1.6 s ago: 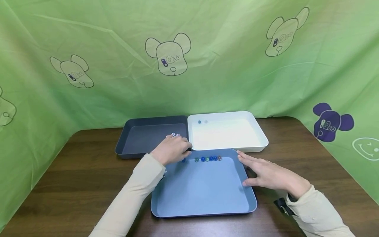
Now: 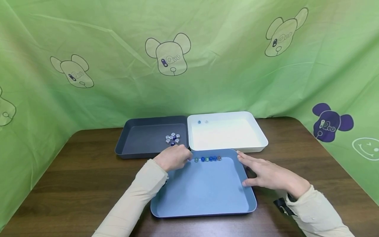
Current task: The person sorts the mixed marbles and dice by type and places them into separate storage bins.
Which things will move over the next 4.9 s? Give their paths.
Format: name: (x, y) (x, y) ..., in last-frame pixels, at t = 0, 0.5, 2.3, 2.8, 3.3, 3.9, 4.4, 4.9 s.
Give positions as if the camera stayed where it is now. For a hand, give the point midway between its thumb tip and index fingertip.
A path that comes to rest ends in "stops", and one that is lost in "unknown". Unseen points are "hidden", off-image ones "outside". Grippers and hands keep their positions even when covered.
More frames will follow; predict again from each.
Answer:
blue glass marble: hidden hidden hidden hidden (193, 150) (195, 144) (195, 141) (198, 131)
left hand: (199, 160) (198, 162) (195, 162) (201, 157) (203, 151) (205, 145) (205, 142) (203, 145)

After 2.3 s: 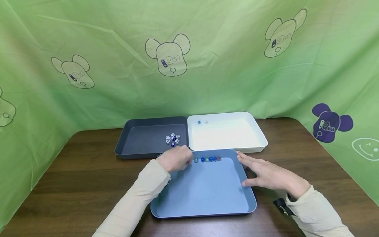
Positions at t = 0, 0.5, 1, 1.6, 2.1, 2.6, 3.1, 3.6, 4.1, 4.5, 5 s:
blue glass marble: hidden hidden (192, 150) (195, 144) (195, 141) (198, 131) (200, 122) stops
left hand: (195, 162) (201, 157) (203, 151) (205, 145) (205, 142) (203, 145) (203, 145) (201, 144) (201, 146) (204, 145) (206, 144)

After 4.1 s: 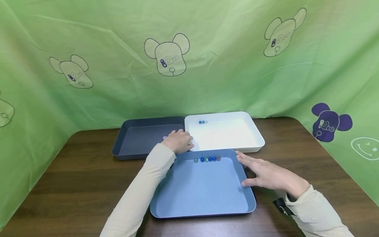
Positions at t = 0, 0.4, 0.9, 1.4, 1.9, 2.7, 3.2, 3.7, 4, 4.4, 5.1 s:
left hand: (200, 146) (203, 145) (205, 144) (205, 148) (206, 148) (206, 153) (210, 162) (209, 164) (209, 165) (209, 166) (201, 169)

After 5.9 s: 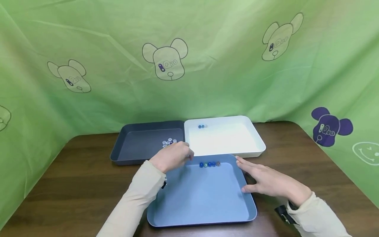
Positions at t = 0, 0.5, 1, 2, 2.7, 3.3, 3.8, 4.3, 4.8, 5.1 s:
green glass marble: hidden (188, 149) (188, 145) hidden hidden (189, 127) stops
left hand: (200, 159) (200, 151) (199, 146) (200, 144) (201, 144) (206, 150) (210, 156) (211, 162) (213, 167) (213, 167)

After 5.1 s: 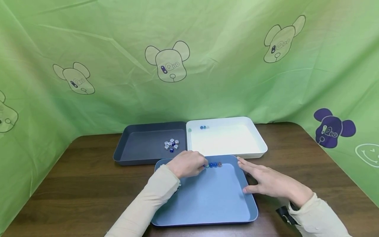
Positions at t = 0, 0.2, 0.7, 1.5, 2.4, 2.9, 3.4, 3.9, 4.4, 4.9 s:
left hand: (214, 168) (214, 168) (214, 168) (202, 169) (178, 172) unknown

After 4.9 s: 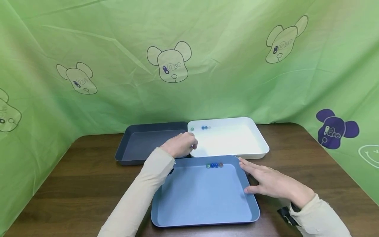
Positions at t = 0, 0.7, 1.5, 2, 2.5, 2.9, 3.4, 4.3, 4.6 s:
dark blue glass marble: (193, 146) hidden hidden hidden (191, 131) stops
left hand: (203, 148) (206, 147) (206, 149) (206, 149) (210, 159) (215, 167) (217, 169) (216, 171) (218, 167)

